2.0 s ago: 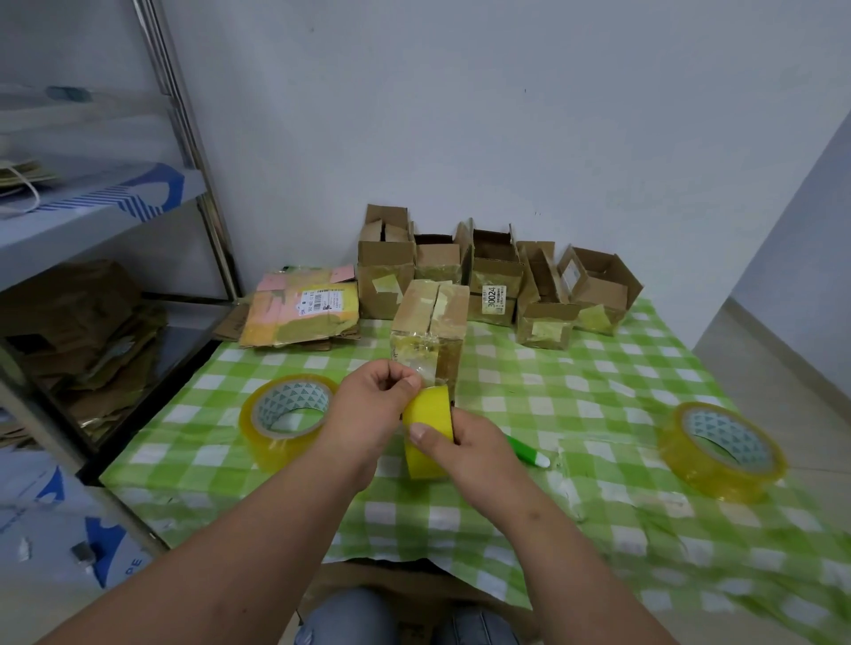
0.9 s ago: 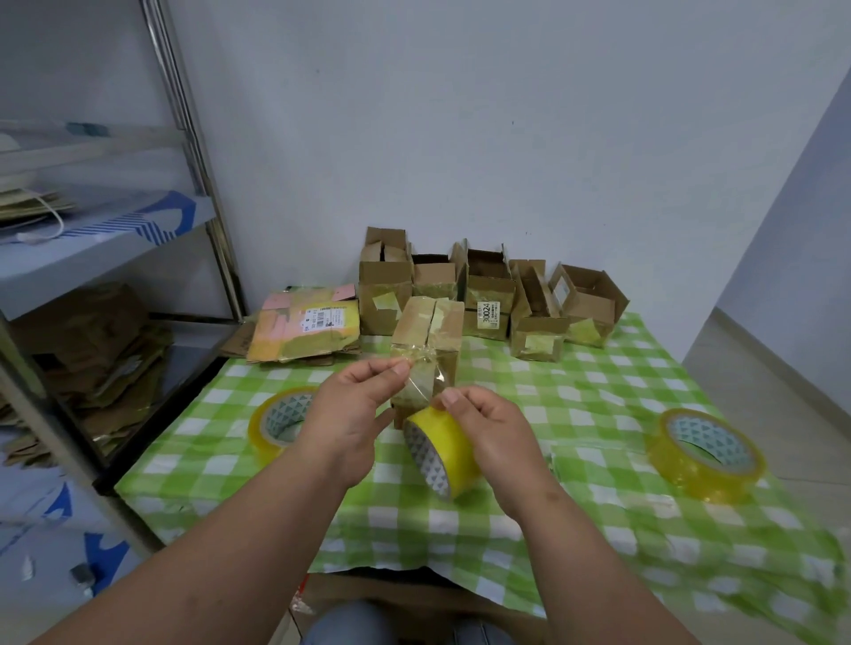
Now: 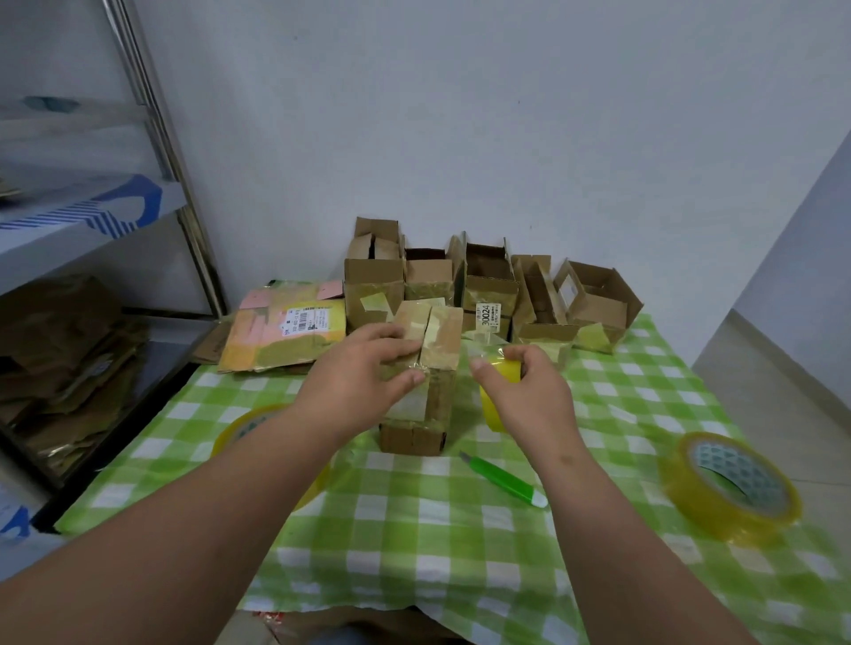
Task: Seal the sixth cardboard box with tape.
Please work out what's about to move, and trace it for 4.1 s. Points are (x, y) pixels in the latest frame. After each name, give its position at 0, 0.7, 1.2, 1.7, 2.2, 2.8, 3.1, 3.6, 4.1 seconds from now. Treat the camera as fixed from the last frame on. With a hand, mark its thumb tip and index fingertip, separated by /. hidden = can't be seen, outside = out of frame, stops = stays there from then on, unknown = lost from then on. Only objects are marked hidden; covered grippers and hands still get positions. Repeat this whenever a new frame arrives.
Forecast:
bright yellow tape roll: (499, 392) (474, 362) (511, 376) (498, 428) (459, 428) (511, 397) (516, 382) (513, 394) (491, 412)
left hand: (422, 371)/(420, 337) (404, 386)/(420, 338) (376, 371)/(400, 306) (475, 354)/(463, 355) (391, 330)/(383, 344) (373, 317)/(371, 330) (371, 312)/(369, 325) (356, 329)/(349, 334) (375, 357)/(371, 368)
right hand: (475, 355)/(503, 345) (417, 371)/(481, 324) (527, 330)/(518, 340) (476, 373)/(483, 399) (485, 412)/(471, 403) (502, 360)/(509, 370) (508, 330)/(516, 357) (477, 347)/(494, 372) (459, 360)/(467, 371)

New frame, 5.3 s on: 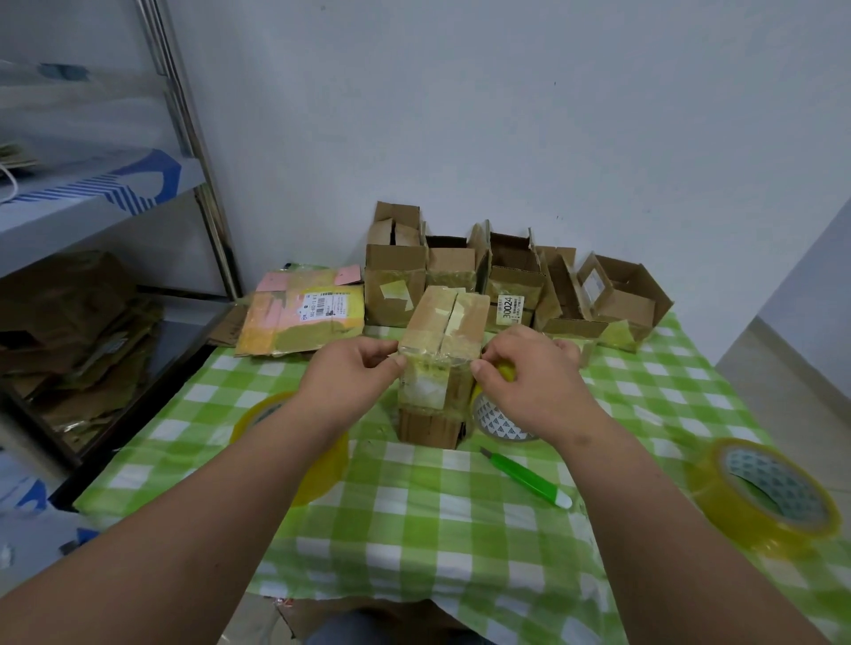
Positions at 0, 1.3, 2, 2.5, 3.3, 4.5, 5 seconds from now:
bright yellow tape roll: (505, 404) (501, 408) (492, 410) (469, 424) (447, 448) stops
closed taped cardboard box: (440, 364) (445, 367) (444, 357) (467, 356) (469, 364) (473, 354) (473, 354)
green utility knife: (527, 477) (527, 477) (527, 477) (527, 477) (527, 477) (531, 416) (479, 401)
left hand: (401, 353)/(402, 343) (423, 354)/(420, 332) (391, 341)/(404, 314) (458, 365)/(411, 304) (446, 352)/(396, 293) (440, 398)/(431, 405) (441, 396)/(431, 401)
right hand: (473, 356)/(482, 371) (458, 355)/(494, 377) (490, 380)/(481, 358) (466, 403)/(470, 368) (455, 439)/(438, 441) (530, 416)/(528, 418) (463, 410)/(473, 392)

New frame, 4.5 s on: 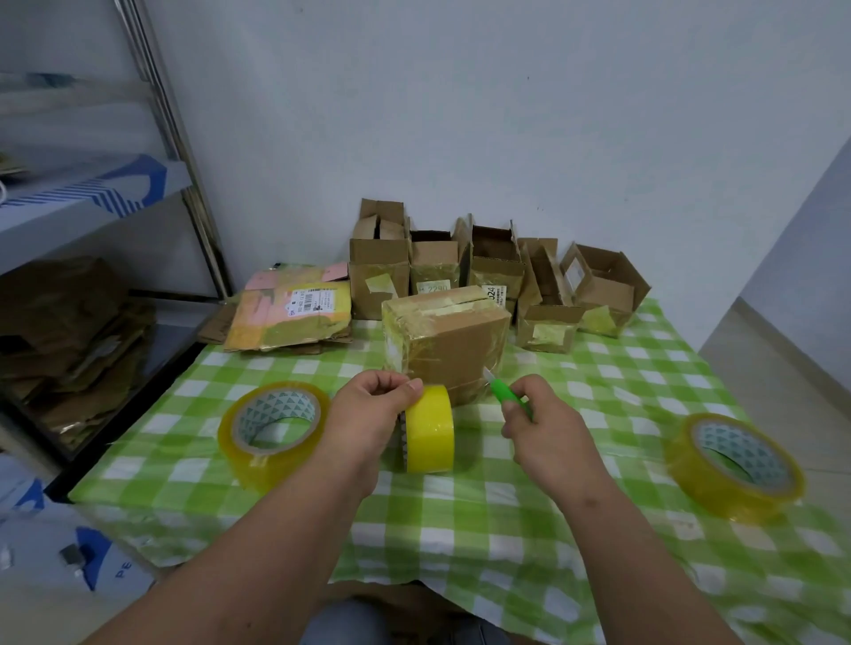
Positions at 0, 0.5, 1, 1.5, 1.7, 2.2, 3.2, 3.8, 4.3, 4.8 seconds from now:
bright yellow tape roll: (427, 428) (427, 429) (428, 428) (428, 429) (426, 427) (423, 431) (428, 433) (471, 408) (481, 389) (502, 394)
green utility knife: (507, 395) (449, 380) (441, 377) (440, 371) (453, 370) (492, 418) hidden (505, 460) stops
left hand: (421, 383)/(412, 390) (421, 381)/(412, 386) (420, 381)/(415, 386) (419, 383)/(414, 386) (416, 381)/(412, 385) (420, 384)/(417, 388) (439, 336)/(432, 288) (423, 354)/(425, 303) (411, 349)/(425, 306) (404, 350)/(428, 311)
right hand: (507, 397)/(506, 399) (440, 391)/(449, 374) (440, 374)/(436, 362) (435, 367)/(436, 357) (451, 366)/(448, 359) (499, 420)/(496, 393) (430, 379)/(427, 386) (481, 363)/(481, 366) (486, 339)/(494, 342) (509, 345)/(518, 349)

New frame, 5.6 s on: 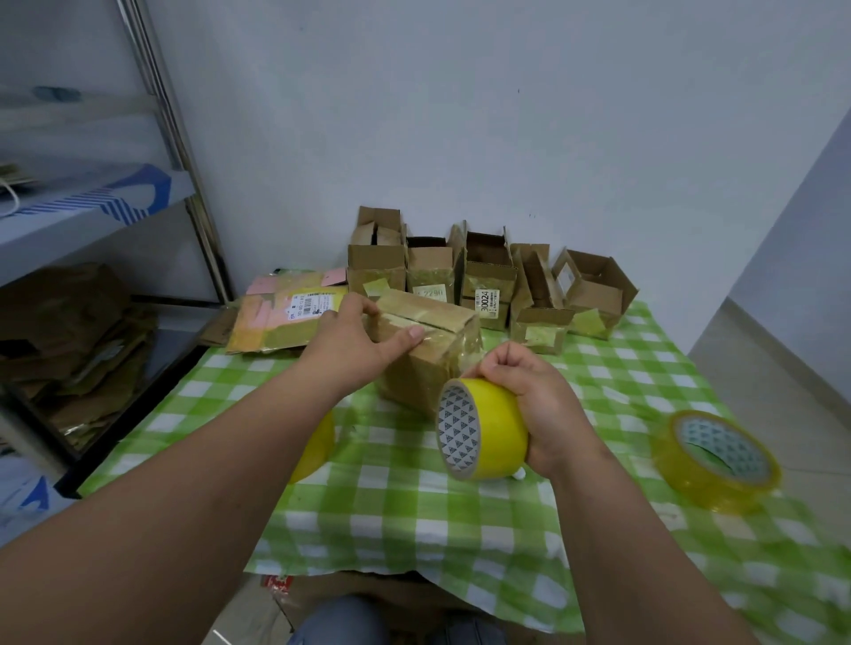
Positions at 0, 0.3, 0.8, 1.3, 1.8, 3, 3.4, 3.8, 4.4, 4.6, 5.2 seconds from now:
bright yellow tape roll: (481, 428) (501, 423) (487, 442) (496, 443) (497, 448) (464, 384) (536, 389) (538, 388) (528, 402) (505, 412) (500, 417)
closed taped cardboard box: (424, 351) (436, 365) (427, 373) (420, 378) (417, 391) stops
left hand: (426, 327)/(381, 310) (425, 331)/(389, 299) (429, 383)/(418, 326) (429, 384)/(405, 316) (487, 378)/(467, 381) (357, 322)/(353, 329) (325, 319)/(322, 325) (340, 358)/(328, 364) (354, 376)/(341, 385) (372, 375)/(354, 394) (376, 377)/(365, 372)
right hand: (476, 366)/(483, 372) (496, 361)/(506, 368) (480, 381)/(486, 384) (483, 376)/(490, 380) (474, 373)/(480, 377) (484, 361)/(501, 392) (524, 349)/(529, 356) (517, 335)/(537, 363) (503, 359)/(521, 380) (487, 370)/(492, 387) (473, 369)/(470, 382)

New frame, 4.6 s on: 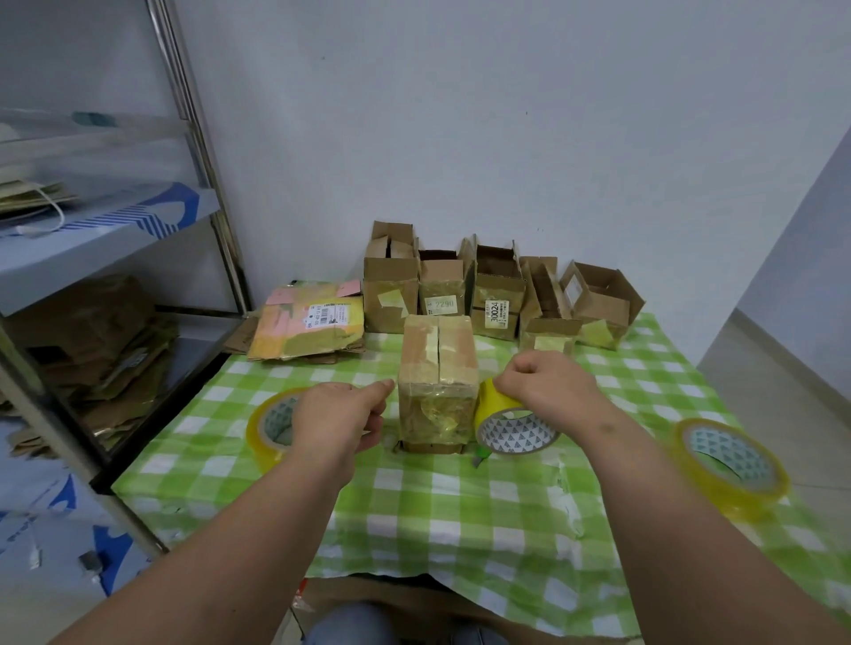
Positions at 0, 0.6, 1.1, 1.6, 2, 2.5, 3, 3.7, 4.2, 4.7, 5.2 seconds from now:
bright yellow tape roll: (516, 416) (510, 421) (506, 426) (510, 431) (505, 428) (508, 435) (507, 436) (492, 435) (452, 427) (442, 441) (439, 462)
closed taped cardboard box: (437, 382) (437, 382) (433, 383) (435, 383) (437, 380) (436, 384) (436, 384) (437, 377) (446, 355) stops
left hand: (388, 380)/(372, 398) (392, 382)/(382, 378) (388, 395)/(416, 359) (406, 394)/(417, 363) (409, 382)/(417, 355) (392, 378)/(421, 357) (419, 385)/(420, 360) (394, 369)/(410, 338) (443, 372)/(398, 316) (432, 359)/(398, 311) (425, 354)/(402, 324)
right hand: (499, 376)/(503, 392) (485, 375)/(482, 387) (471, 396)/(478, 397) (470, 401)/(482, 397) (468, 382)/(488, 388) (472, 385)/(487, 394) (453, 388)/(487, 398) (481, 399)/(467, 389) (449, 401)/(456, 379) (447, 428)/(444, 445) (438, 430)/(449, 459)

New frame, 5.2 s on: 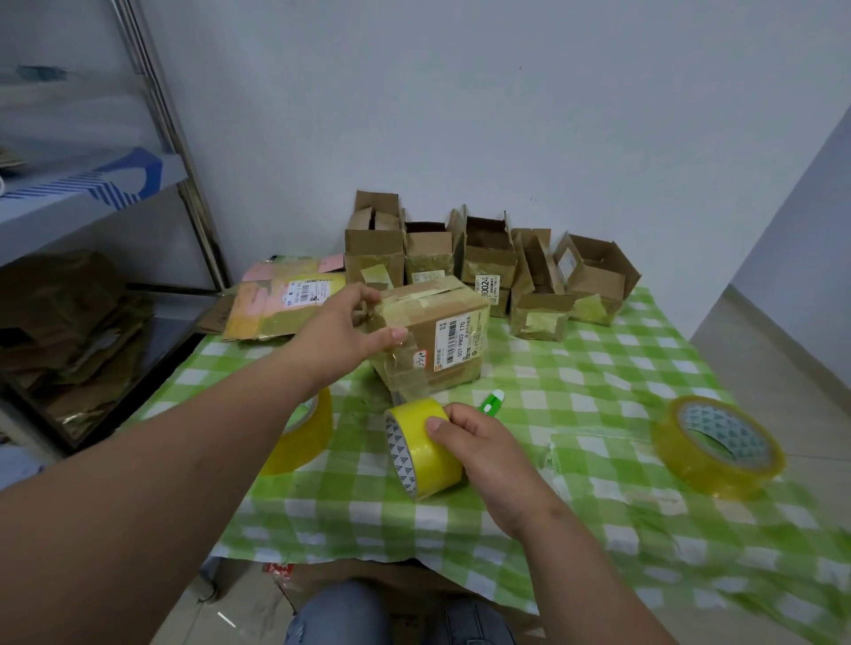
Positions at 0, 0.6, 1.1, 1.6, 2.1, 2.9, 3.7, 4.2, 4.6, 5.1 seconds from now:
bright yellow tape roll: (424, 448) (422, 444) (422, 444) (421, 443) (421, 441) (422, 439) (423, 444) (421, 439) (426, 442) (459, 404)
green utility knife: (489, 406) (489, 406) (484, 428) (455, 376) (426, 377) (424, 370) hidden hidden hidden hidden
left hand: (410, 333)/(385, 301) (395, 368)/(369, 369) (401, 389)/(389, 405) (401, 391)/(395, 406) (398, 389)/(389, 404) (399, 388)/(397, 397) (405, 389)/(403, 394) (402, 367)/(348, 322) (398, 349)/(395, 303) (386, 355)/(402, 305)
right hand: (422, 415)/(436, 443) (462, 398)/(462, 417) (489, 423)/(484, 413) (454, 375)/(435, 360) (426, 374)/(420, 369) (426, 365)/(421, 366) (422, 369)/(420, 380) (407, 384)/(411, 385) (416, 383)/(418, 388) (458, 345)/(458, 354)

